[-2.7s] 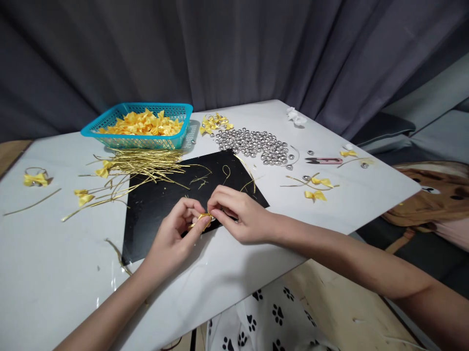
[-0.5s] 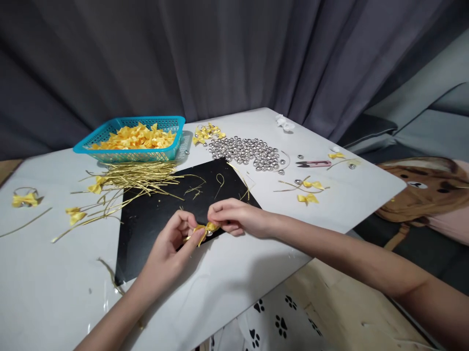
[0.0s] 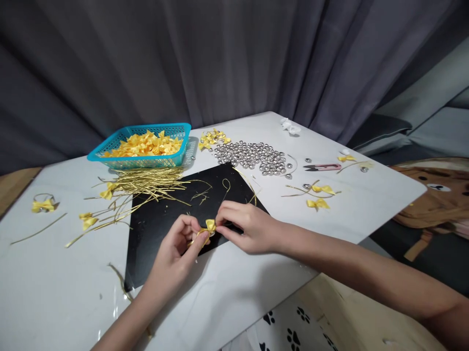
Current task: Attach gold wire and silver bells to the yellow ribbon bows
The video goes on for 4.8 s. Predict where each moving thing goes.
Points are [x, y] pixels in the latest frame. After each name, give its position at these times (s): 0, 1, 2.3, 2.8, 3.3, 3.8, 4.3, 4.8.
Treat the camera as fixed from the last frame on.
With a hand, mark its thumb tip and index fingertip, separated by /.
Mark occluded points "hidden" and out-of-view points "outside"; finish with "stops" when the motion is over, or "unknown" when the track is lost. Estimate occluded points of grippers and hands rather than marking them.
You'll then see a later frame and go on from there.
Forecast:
yellow ribbon bow with silver bell: [208, 230] [210, 230] [206, 230] [205, 239] [208, 232] [209, 230] [207, 223] [206, 222]
left hand: [211, 231]/[199, 235] [208, 228]/[197, 234] [206, 230]/[197, 233] [207, 241]/[206, 229] [217, 237]/[206, 227] [218, 234]/[213, 234] [208, 226]/[209, 236] [207, 227]/[209, 237]
right hand: [220, 229]/[219, 232] [219, 233]/[219, 230] [214, 233]/[212, 232] [210, 233]/[211, 233] [212, 223]/[213, 229] [212, 221]/[215, 227] [209, 226]/[221, 223] [216, 216]/[216, 223]

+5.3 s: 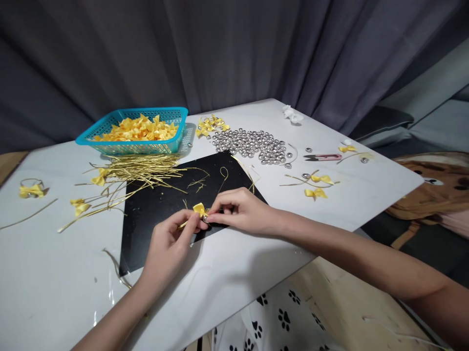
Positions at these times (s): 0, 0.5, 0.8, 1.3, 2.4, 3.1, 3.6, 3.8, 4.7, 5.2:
yellow ribbon bow with silver bell: [201, 212] [207, 215] [206, 215] [199, 212] [199, 221] [200, 215] [207, 215] [209, 217] [206, 216] [210, 218]
left hand: [203, 214]/[204, 226] [205, 218]/[207, 228] [203, 217]/[205, 229] [207, 216]/[205, 224] [210, 219]/[210, 223] [205, 218]/[201, 217] [203, 223]/[207, 217] [203, 223]/[206, 221] [200, 218]/[200, 214] [199, 219]/[200, 225]
right hand: [207, 220]/[210, 220] [214, 214]/[215, 212] [211, 226]/[214, 218] [213, 214]/[212, 217] [212, 215]/[208, 221] [208, 213]/[211, 216] [208, 215]/[210, 219] [208, 216]/[211, 220] [206, 214]/[209, 218] [210, 211]/[214, 215]

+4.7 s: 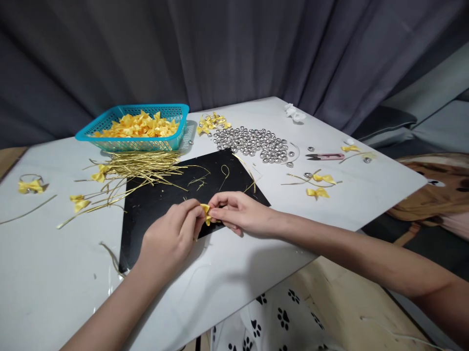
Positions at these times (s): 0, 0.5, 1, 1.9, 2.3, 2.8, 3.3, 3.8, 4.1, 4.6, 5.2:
yellow ribbon bow with silver bell: [207, 214] [211, 216] [208, 222] [183, 208] [184, 212] [181, 226] [146, 227] [149, 217] stops
gold wire strand: hidden hidden [220, 244] [239, 183] [302, 152] [331, 128] [277, 178] [196, 192] [204, 187] [184, 217] [185, 211]
left hand: [201, 216]/[201, 212] [200, 217]/[200, 223] [215, 223]/[210, 219] [193, 205]/[185, 214] [195, 212]/[186, 216] [195, 226]/[178, 225] [153, 225]/[148, 222] [211, 227]/[213, 227] [189, 213]/[199, 230] [179, 221]/[162, 255] [171, 215]/[160, 251]
right hand: [207, 211]/[210, 216] [211, 208]/[214, 213] [208, 212]/[212, 218] [259, 171]/[263, 179] [313, 140]/[310, 145] [340, 123]/[337, 124] [285, 164]/[277, 165] [206, 169]/[201, 167] [221, 162]/[217, 160] [194, 220]/[185, 211] [190, 221]/[193, 217]

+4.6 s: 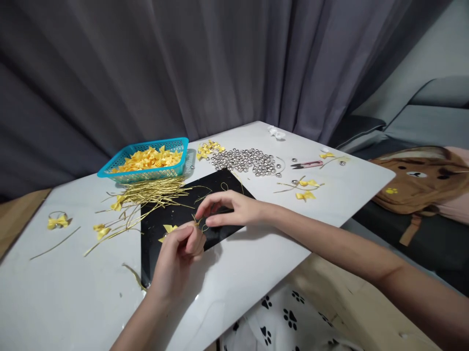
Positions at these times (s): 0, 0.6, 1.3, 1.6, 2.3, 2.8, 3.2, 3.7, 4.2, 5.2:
gold wire strand: [198, 223] [198, 218] [202, 217] [203, 216] [201, 218] [200, 219] [200, 220] [207, 219] [210, 220] [189, 218]
left hand: [195, 225]/[186, 252] [189, 222]/[183, 249] [191, 222]/[187, 248] [190, 218]/[195, 223] [195, 221]/[194, 228] [196, 222]/[197, 234] [196, 223]/[198, 236] [196, 229]/[200, 234] [198, 231]/[204, 228] [169, 219]/[174, 228]
right hand: [206, 225]/[198, 219] [203, 225]/[204, 222] [209, 212]/[204, 226] [201, 222]/[206, 226] [199, 223]/[207, 228] [197, 227]/[206, 230] [198, 228]/[205, 230] [199, 234]/[215, 239] [200, 234]/[216, 237] [202, 218]/[205, 227]

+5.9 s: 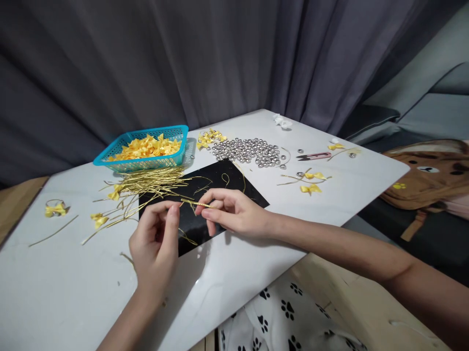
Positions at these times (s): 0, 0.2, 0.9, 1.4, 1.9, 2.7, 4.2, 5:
gold wire strand: [193, 203] [190, 208] [192, 215] [192, 214] [196, 213] [204, 212] [201, 207] [206, 208]
left hand: [176, 209]/[178, 207] [169, 207]/[172, 209] [185, 211]/[187, 214] [182, 209]/[185, 212] [194, 216]/[192, 222] [191, 210]/[188, 217] [185, 208]/[187, 211] [193, 207]/[192, 215]
right hand: [200, 212]/[198, 215] [200, 214]/[199, 216] [196, 219]/[194, 220] [198, 219]/[192, 211] [193, 223]/[201, 225] [201, 220]/[197, 212] [203, 201]/[209, 205] [201, 218]/[208, 209]

